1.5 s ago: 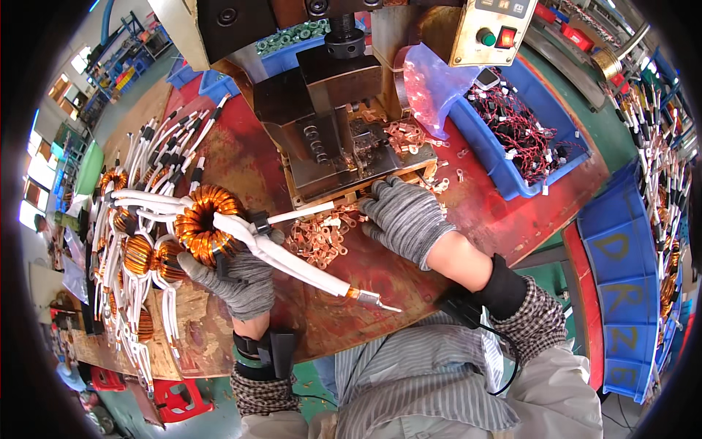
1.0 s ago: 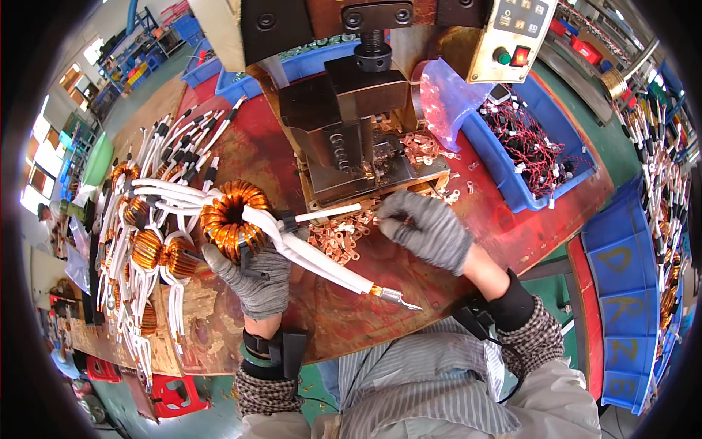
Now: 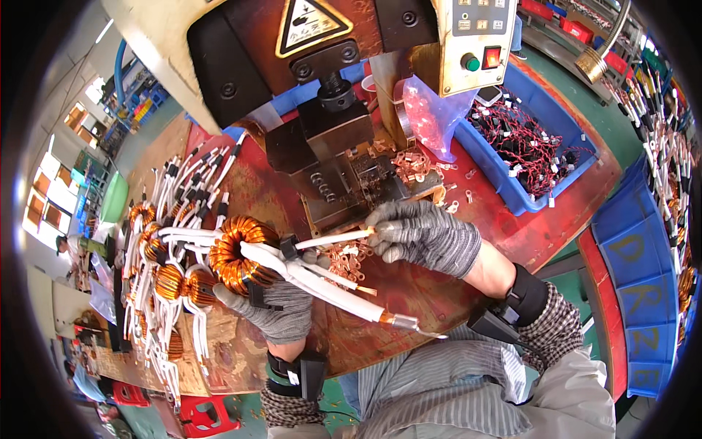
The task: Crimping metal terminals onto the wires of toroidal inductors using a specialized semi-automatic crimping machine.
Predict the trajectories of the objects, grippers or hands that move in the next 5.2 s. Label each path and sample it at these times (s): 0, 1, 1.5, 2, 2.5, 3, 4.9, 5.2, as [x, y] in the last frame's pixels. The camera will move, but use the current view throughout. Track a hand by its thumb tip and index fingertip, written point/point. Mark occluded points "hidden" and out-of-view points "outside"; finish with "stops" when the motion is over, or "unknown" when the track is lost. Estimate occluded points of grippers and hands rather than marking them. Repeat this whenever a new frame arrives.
copper toroidal inductor with white leads: [245, 252] [240, 235] [238, 239] [238, 239] [240, 244] [242, 240] [240, 236] [246, 228]
copper ring terminal: [373, 232] [353, 186] [356, 186] [343, 196] [383, 222] [375, 223] hidden hidden
left hand: [215, 292]/[254, 237] [208, 264]/[234, 218] [209, 262]/[228, 226] [210, 261]/[229, 226] [207, 288]/[242, 228] [211, 285]/[246, 222] [229, 260]/[253, 228] [235, 252]/[269, 221]
right hand: [387, 228]/[368, 224] [363, 182]/[359, 179] [369, 177]/[369, 173] [393, 161]/[392, 160] [403, 187]/[393, 209] [385, 210]/[378, 223] [320, 121]/[325, 108] [318, 124]/[336, 109]

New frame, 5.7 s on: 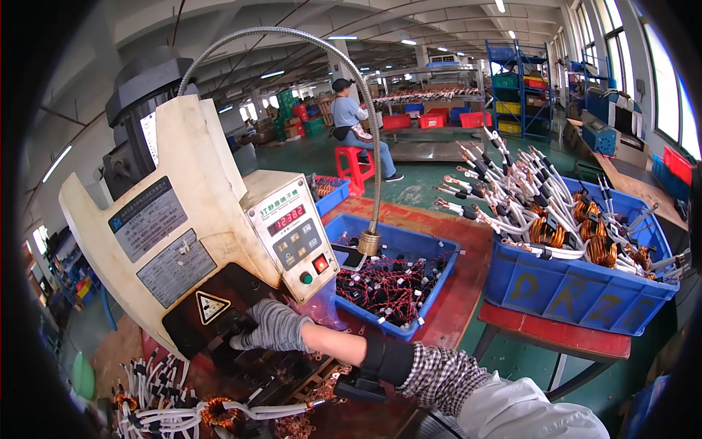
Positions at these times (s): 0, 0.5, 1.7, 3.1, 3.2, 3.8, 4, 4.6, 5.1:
copper toroidal inductor with white leads: [222, 414] [223, 413] [223, 414] [222, 432] [212, 435] outside stops
copper ring terminal: hidden hidden [296, 376] [334, 430] outside [336, 421] stops
copper ring terminal: hidden hidden hidden hidden hidden [316, 389] [314, 395] [308, 400] [304, 403]
left hand: [216, 426]/[236, 405] [218, 430]/[237, 405] [213, 438]/[221, 405] outside/[227, 428] outside/[215, 430] outside [216, 435]/outside outside/[207, 425] outside/[204, 417]
right hand: [238, 347]/[242, 334] [237, 346]/[242, 327] [338, 355]/[336, 360] [314, 375]/[316, 378] [325, 373]/[328, 372] [326, 393]/[325, 388] [325, 386]/[319, 382] [313, 389]/[307, 385] [310, 393]/[305, 391]

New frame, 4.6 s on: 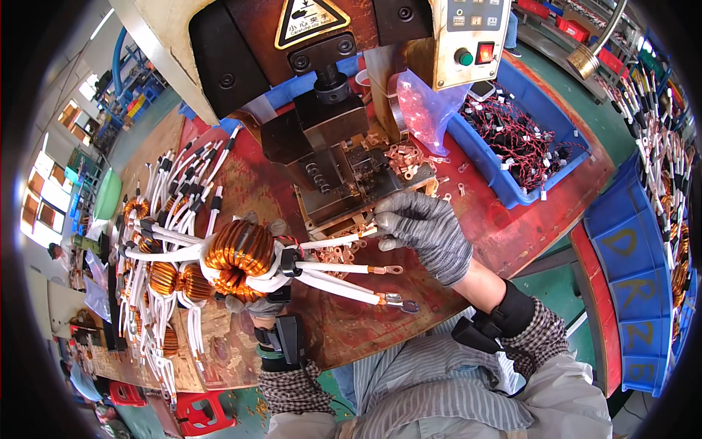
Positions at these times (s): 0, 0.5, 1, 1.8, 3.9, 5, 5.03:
copper toroidal inductor with white leads: [240, 259] [238, 259] [240, 237] [239, 229] [238, 195] [258, 175] [258, 175]
copper ring terminal: [389, 270] [387, 269] [370, 226] [341, 220] [281, 279] hidden hidden
copper ring terminal: [372, 232] [366, 236] [354, 188] [347, 182] hidden hidden hidden
left hand: [223, 272]/[220, 238] [215, 285]/[220, 227] [222, 288]/[238, 225] [217, 278]/[221, 221] [235, 214]/[238, 185] [218, 292]/[174, 272] [219, 291]/[174, 271]
right hand: [387, 219]/[380, 210] [383, 223]/[373, 218] [364, 181]/[360, 171] [357, 175]/[356, 169] [357, 247]/[354, 238] [350, 274]/[351, 263] [349, 274]/[350, 263]

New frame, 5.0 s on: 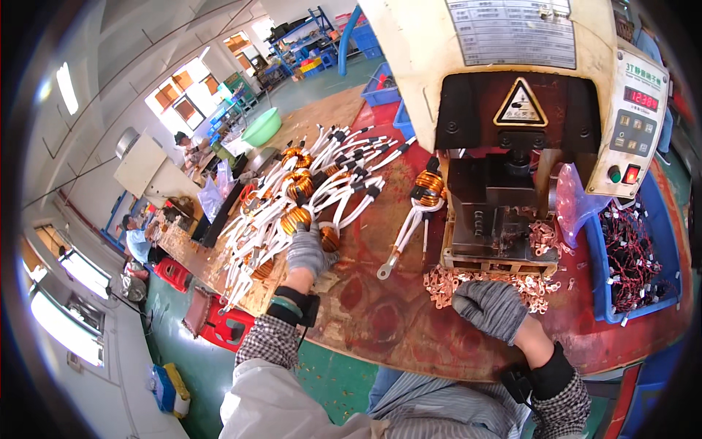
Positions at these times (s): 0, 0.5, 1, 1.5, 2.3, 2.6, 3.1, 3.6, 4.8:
copper toroidal inductor with white leads: [295, 221] [306, 185] [297, 178] hidden hidden [260, 248] [304, 271] [362, 305] [391, 241]
left hand: [338, 255]/[309, 218] [345, 220]/[334, 190] [330, 190]/[321, 180] [356, 219]/[357, 194] [345, 244]/[328, 224] [265, 208]/[263, 205] [266, 197]/[285, 205] [328, 309]/[380, 262] [373, 267]/[424, 240]
right hand: [458, 303]/[462, 296] [467, 300]/[472, 291] [467, 296]/[472, 288] [463, 296]/[467, 288] [463, 289]/[466, 283] [465, 301]/[464, 287] [349, 352]/[370, 303] [441, 399]/[427, 377] [563, 276]/[565, 265]

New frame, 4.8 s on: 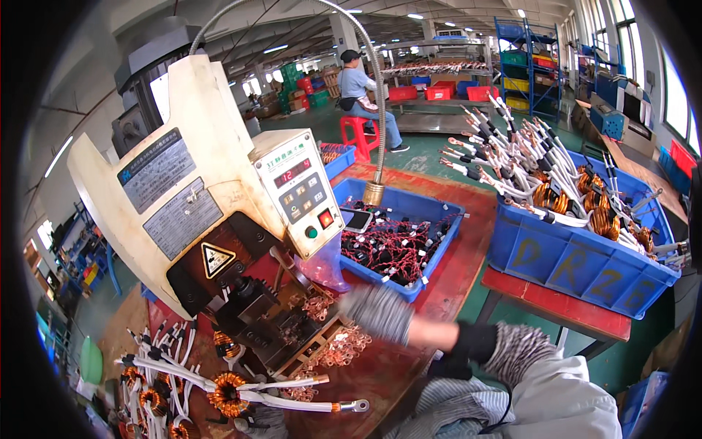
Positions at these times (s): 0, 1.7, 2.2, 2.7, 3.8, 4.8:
copper toroidal inductor with white leads: [229, 394] [249, 395] [235, 393] [238, 395] [242, 393] [267, 399]
black ring sensor with red twisted wire: hidden [393, 338] [384, 330] [362, 356] [322, 368] [298, 393]
left hand: [237, 419]/[249, 378] [242, 414]/[246, 382] [224, 423]/[243, 374] [231, 427]/[240, 381] [232, 423]/[248, 374] [253, 427]/[265, 384]
right hand: [343, 314]/[339, 307] [403, 330]/[388, 329] [392, 327]/[381, 314] [372, 365]/[357, 347] [336, 377]/[320, 359] [298, 380]/[294, 367]

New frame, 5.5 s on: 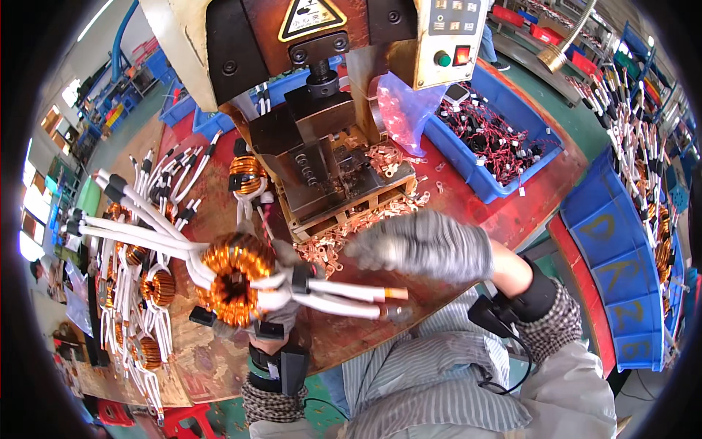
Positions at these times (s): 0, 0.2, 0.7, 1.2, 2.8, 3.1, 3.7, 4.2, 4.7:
copper toroidal inductor with white leads: [236, 278] [240, 260] [220, 255] [222, 249] [236, 227] [222, 250] [211, 248] [217, 241] [225, 245]
black ring sensor with red twisted wire: [299, 279] [299, 247] [276, 242] [266, 237] [294, 218] [275, 248] [258, 243] [264, 232] [271, 233]
copper ring terminal: hidden hidden hidden hidden hidden hidden hidden [377, 222] [344, 211]
left hand: [251, 268]/[277, 242] [230, 268]/[259, 242] [197, 291]/[224, 238] [193, 283]/[227, 236] [198, 280]/[247, 229] [185, 286]/[224, 225] [183, 283]/[217, 226] [191, 274]/[215, 231] [192, 279]/[236, 221]
right hand: [375, 255]/[359, 249] [381, 264]/[373, 245] [396, 215]/[393, 203] [368, 227]/[368, 214] [371, 253]/[371, 233] [375, 241]/[372, 225] [354, 265]/[350, 250] [373, 229]/[373, 216] [365, 216]/[351, 202]

